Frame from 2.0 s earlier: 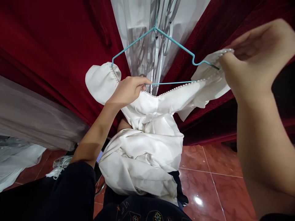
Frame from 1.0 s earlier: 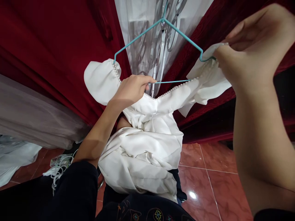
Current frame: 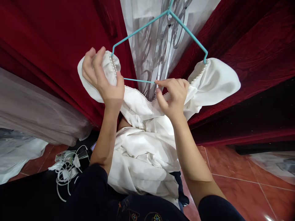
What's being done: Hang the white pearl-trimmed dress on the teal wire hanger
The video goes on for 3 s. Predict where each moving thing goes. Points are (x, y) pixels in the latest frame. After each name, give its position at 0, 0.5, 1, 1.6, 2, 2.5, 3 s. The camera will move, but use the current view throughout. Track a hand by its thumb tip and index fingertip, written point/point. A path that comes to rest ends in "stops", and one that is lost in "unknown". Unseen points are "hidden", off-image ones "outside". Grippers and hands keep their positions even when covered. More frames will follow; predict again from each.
teal wire hanger: (164, 48) (163, 51) (164, 48) (161, 49) (162, 49) (169, 49) (172, 49)
white pearl-trimmed dress: (148, 135) (150, 135) (150, 136) (150, 135) (149, 136) (147, 139) (145, 140)
left hand: (116, 69)/(109, 53) (110, 81)/(111, 83) (132, 83)/(140, 76) (130, 85)/(141, 86) (131, 84)/(142, 84) (139, 86)/(148, 85) (96, 74)/(94, 80)
right hand: (160, 89)/(155, 86) (165, 85)/(160, 85) (169, 85)/(168, 74) (242, 67)/(233, 62) (253, 64)/(261, 69) (173, 87)/(176, 86) (176, 85)/(180, 88)

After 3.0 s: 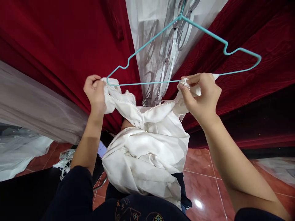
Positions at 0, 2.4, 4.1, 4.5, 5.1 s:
white pearl-trimmed dress: (148, 140) (150, 137) (153, 135) stops
left hand: (102, 75)/(99, 80) (150, 87)/(165, 88) (153, 89)/(168, 90) (155, 88)/(171, 88) (159, 88)/(174, 82)
right hand: (180, 86)/(184, 89) (219, 94)/(211, 102) unknown

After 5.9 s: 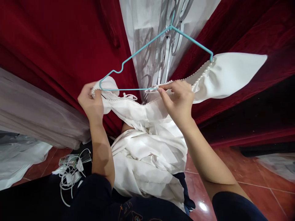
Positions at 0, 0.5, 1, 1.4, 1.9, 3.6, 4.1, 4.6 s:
left hand: (98, 87)/(98, 84) (140, 92)/(149, 85) (137, 91)/(147, 89) (138, 90)/(149, 87) (140, 90)/(151, 87) (116, 39)/(123, 28) (158, 90)/(170, 87) (156, 90)/(168, 89)
right hand: (159, 89)/(160, 92) (159, 90)/(158, 89) (218, 66)/(211, 55) (251, 83)/(246, 82) (205, 101)/(208, 102) (176, 90)/(176, 90) (195, 91)/(194, 92) (243, 85)/(248, 87)

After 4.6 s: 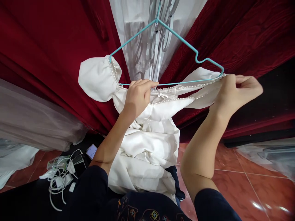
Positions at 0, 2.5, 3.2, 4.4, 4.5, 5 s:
left hand: (146, 88)/(158, 87) (142, 87)/(153, 88) (140, 87)/(151, 87) (143, 86)/(154, 87) (144, 87)/(155, 87) (145, 87)/(155, 83)
right hand: (225, 83)/(228, 85) (218, 45)/(223, 41) (205, 67)/(202, 64) unknown

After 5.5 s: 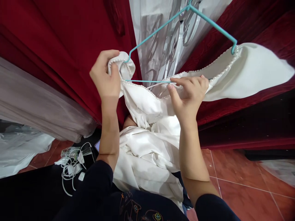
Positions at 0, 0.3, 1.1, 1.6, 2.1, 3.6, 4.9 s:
teal wire hanger: (182, 46) (181, 46) (181, 42) (174, 43) (173, 41) (181, 46) hidden
left hand: (111, 58)/(116, 52) (98, 67)/(92, 69) (137, 86)/(147, 86) (134, 80)/(146, 80) (132, 77)/(141, 79) (120, 17)/(115, 35) unknown
right hand: (168, 86)/(168, 82) (168, 83)/(169, 84) (182, 85)/(181, 75) (227, 68)/(233, 56) (251, 55)/(257, 43) (192, 84)/(185, 83) (256, 59)/(255, 52)

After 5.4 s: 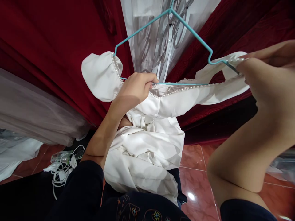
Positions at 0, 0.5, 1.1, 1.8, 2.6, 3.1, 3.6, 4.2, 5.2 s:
teal wire hanger: (165, 49) (160, 50) (161, 48) (166, 50) (166, 49) (168, 48) (168, 46) (170, 46) (174, 47)
left hand: (146, 85)/(158, 87) (143, 83)/(155, 85) (144, 84)/(156, 87) (151, 83)/(159, 85) (106, 83)/(110, 84) (128, 83)/(139, 78) (126, 84)/(136, 82) (130, 84)/(140, 82) (117, 35)/(108, 35)

